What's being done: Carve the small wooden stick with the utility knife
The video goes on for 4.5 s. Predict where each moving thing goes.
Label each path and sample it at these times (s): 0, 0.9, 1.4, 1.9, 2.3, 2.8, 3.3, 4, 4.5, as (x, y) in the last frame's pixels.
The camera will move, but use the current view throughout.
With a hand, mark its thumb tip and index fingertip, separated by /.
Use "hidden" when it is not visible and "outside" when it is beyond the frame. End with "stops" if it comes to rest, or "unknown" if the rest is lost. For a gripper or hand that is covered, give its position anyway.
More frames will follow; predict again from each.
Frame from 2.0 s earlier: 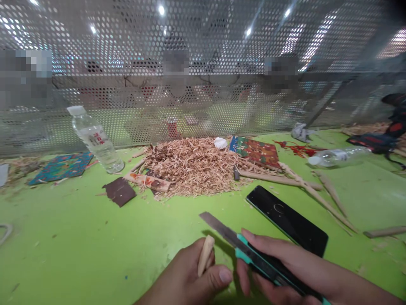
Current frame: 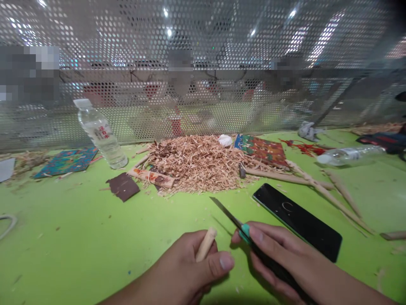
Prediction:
black and teal utility knife: (255, 244) (247, 258) (246, 262) (252, 252) (251, 260) (250, 258) (247, 258) (244, 257) (256, 269)
small plain wooden stick: (205, 247) (204, 248) (207, 255) (208, 253) (207, 253) (207, 253) (207, 252) (208, 254) (209, 257)
left hand: (245, 258)/(213, 269) (238, 262)/(254, 256) (235, 250)/(223, 274) (242, 260)/(228, 278) (238, 256)/(232, 281) (237, 256)/(235, 276) (236, 254)/(223, 273) (230, 249)/(226, 271) (237, 256)/(241, 286)
right hand: (240, 227)/(243, 256) (232, 265)/(238, 285) (238, 263)/(265, 299) (246, 252)/(252, 290) (235, 265)/(238, 290) (235, 265)/(237, 291) (239, 259)/(246, 294) (235, 260)/(263, 295) (241, 243)/(238, 286)

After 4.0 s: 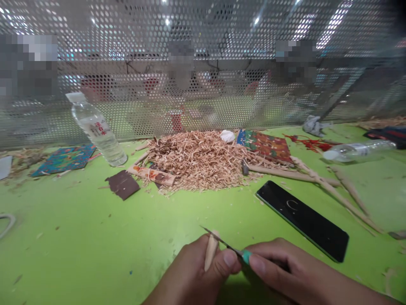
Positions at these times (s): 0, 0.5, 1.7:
black and teal utility knife: (249, 258) (261, 270) (254, 222)
small plain wooden stick: (211, 253) (212, 258) (207, 242)
left hand: (234, 250)/(228, 270) (242, 259)/(245, 287) (223, 240)/(213, 224)
right hand: (240, 262)/(268, 296) (245, 243)/(242, 285) (245, 226)/(241, 230)

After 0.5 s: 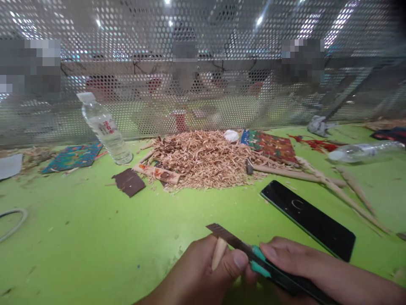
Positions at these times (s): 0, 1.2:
black and teal utility knife: (266, 267) (259, 220)
small plain wooden stick: (218, 254) (212, 240)
left hand: (249, 254)/(251, 283) (229, 237)/(217, 222)
right hand: (251, 240)/(247, 282) (250, 224)/(246, 228)

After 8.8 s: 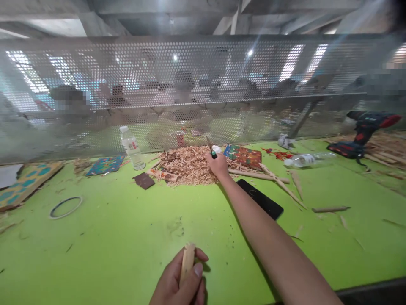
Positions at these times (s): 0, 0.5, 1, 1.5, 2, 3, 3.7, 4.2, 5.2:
black and teal utility knife: (214, 154) (209, 160) (217, 139) (209, 195) stops
small plain wooden stick: hidden (187, 257) (180, 277) (180, 261) (188, 244) (204, 222) (203, 222) (202, 223) hidden
long notched carved wooden stick: (281, 184) (281, 184) (281, 184) (281, 184) (282, 182) (207, 213) (205, 213) stops
right hand: (202, 158)/(205, 154) (201, 161)/(203, 156) (202, 145)/(206, 140) (219, 180)/(219, 174) (264, 172)/(265, 167) (203, 220)/(214, 228) (202, 224)/(215, 233) (200, 224)/(215, 234) (200, 231)/(205, 226)

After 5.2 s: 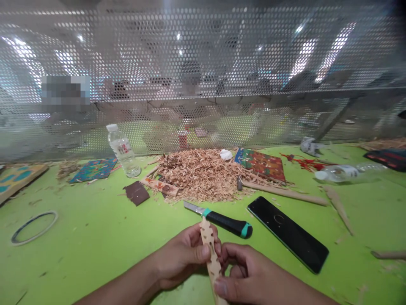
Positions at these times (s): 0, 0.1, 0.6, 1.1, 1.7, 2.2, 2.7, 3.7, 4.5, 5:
small plain wooden stick: hidden hidden hidden (210, 267) (210, 265) (209, 262) (202, 267) (194, 253) (192, 247) (195, 247)
long notched carved wooden stick: (214, 267) (214, 266) (213, 267) (216, 269) (219, 265) (248, 252) (314, 186) (321, 198) stops
left hand: (211, 253)/(213, 241) (212, 254)/(213, 240) (214, 255)/(211, 242) (223, 252)/(210, 241) (221, 248)/(212, 241) (219, 239)/(215, 239) (208, 225)/(217, 238) (211, 237)/(216, 244) (200, 218)/(205, 234) (202, 220)/(211, 239)
right hand: (210, 302)/(214, 274) (210, 300)/(215, 277) (211, 303)/(220, 282) (208, 288)/(228, 298) (215, 287)/(234, 286) (232, 235)/(245, 252) (297, 181)/(298, 178) (262, 196)/(262, 194) (270, 186)/(269, 179) unknown

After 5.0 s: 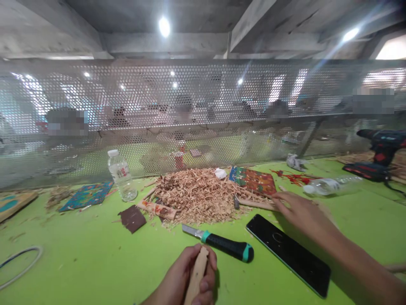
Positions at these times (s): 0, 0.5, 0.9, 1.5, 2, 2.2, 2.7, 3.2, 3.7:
black and teal utility knife: (219, 242) (231, 224) (241, 232) (237, 264) (241, 268) (240, 272) (241, 277) (244, 286) (242, 281)
small plain wooden stick: (197, 276) (197, 280) (201, 274) (208, 261) (210, 269) (209, 274) (207, 273) (208, 280) (208, 275)
left hand: (203, 244)/(212, 266) (202, 240)/(222, 260) (214, 266)/(224, 249) (221, 261)/(223, 271) (222, 273)/(225, 266) (225, 274)/(225, 279) (223, 274)/(214, 288) (226, 281)/(217, 296) (226, 278)/(217, 285)

